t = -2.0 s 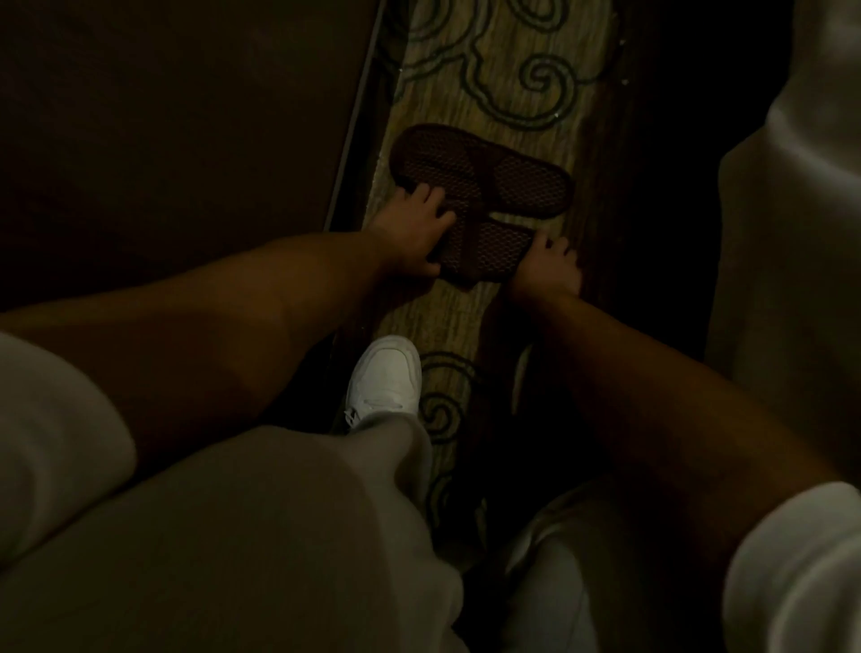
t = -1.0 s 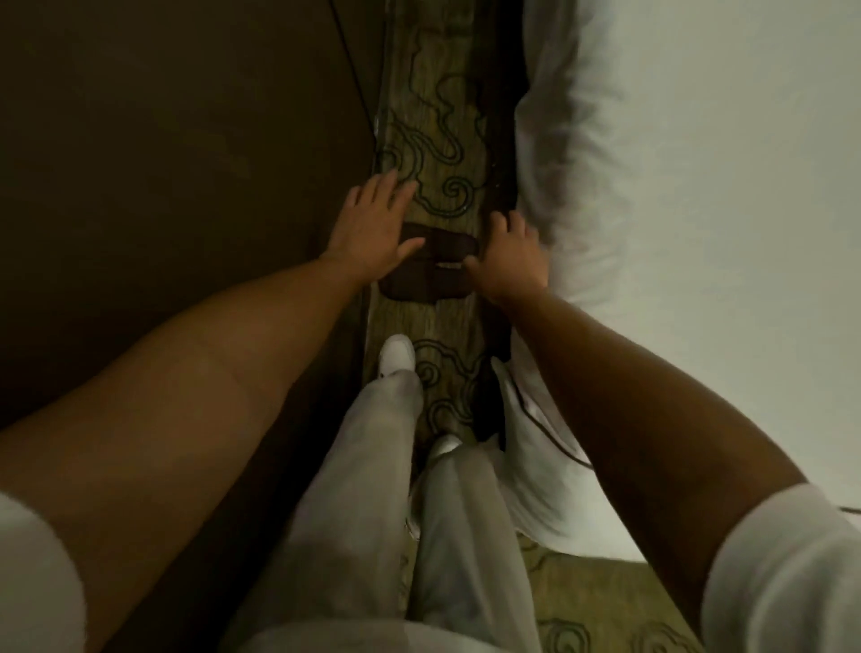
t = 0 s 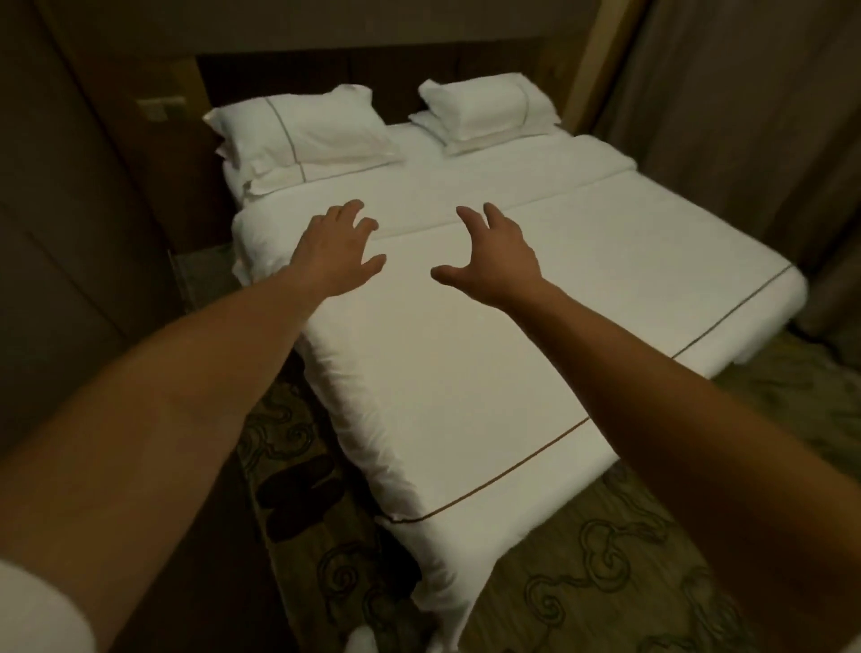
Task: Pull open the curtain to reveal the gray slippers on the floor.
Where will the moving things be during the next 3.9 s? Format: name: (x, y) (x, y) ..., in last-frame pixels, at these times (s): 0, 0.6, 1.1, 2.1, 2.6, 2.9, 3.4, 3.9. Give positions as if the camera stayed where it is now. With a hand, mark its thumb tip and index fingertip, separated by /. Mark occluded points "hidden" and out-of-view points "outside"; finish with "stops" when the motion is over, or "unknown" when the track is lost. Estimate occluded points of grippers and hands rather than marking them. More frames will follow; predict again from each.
left hand: (382, 258)/(369, 225) (805, 278)/(805, 232) outside outside outside outside outside outside
right hand: (434, 270)/(464, 205) outside outside outside outside outside outside outside

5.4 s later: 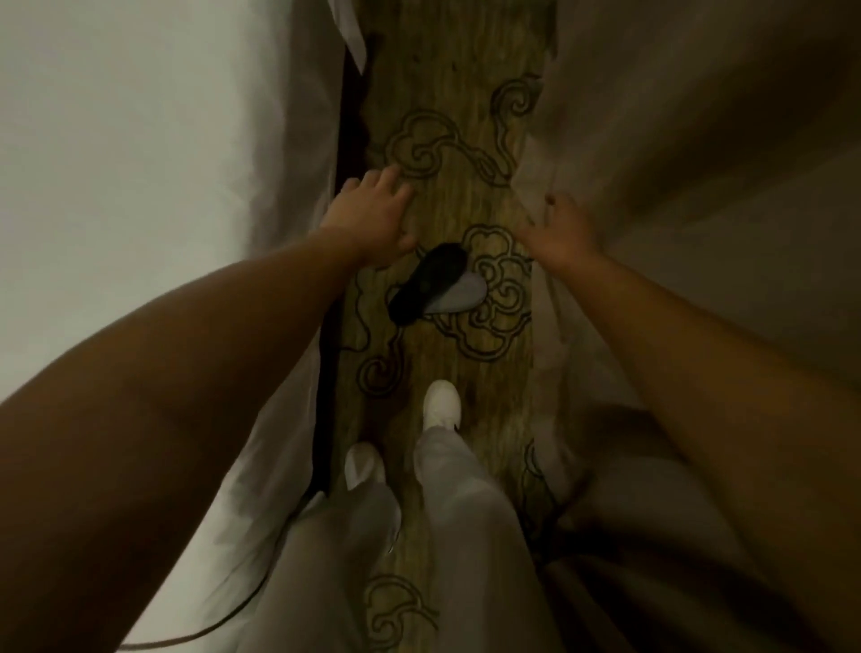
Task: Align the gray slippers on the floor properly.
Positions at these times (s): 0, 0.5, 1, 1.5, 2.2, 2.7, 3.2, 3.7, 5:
gray slipper with dark sole: (426, 283) (426, 283) (427, 283) (438, 288) (422, 337) (422, 338) (420, 339) (420, 339) (413, 335)
gray slipper with dark sole: (453, 294) (453, 294) (453, 294) (453, 294) (453, 294) (453, 294) (435, 299) (419, 299) (415, 298)
left hand: (415, 237)/(408, 184) (414, 296)/(409, 268) (411, 310)/(391, 288) (403, 314)/(405, 291) (386, 348)/(393, 324) (382, 357)/(397, 321) (389, 299)/(378, 301) (373, 288)/(366, 286) (382, 339)/(380, 307)
right hand: (507, 227)/(543, 205) (450, 291)/(474, 272) (422, 302)/(435, 294) (460, 268)/(472, 275) (449, 338)/(459, 334) (459, 329)/(466, 332) (467, 301)/(478, 295) (458, 300)/(467, 295) (450, 328)/(465, 328)

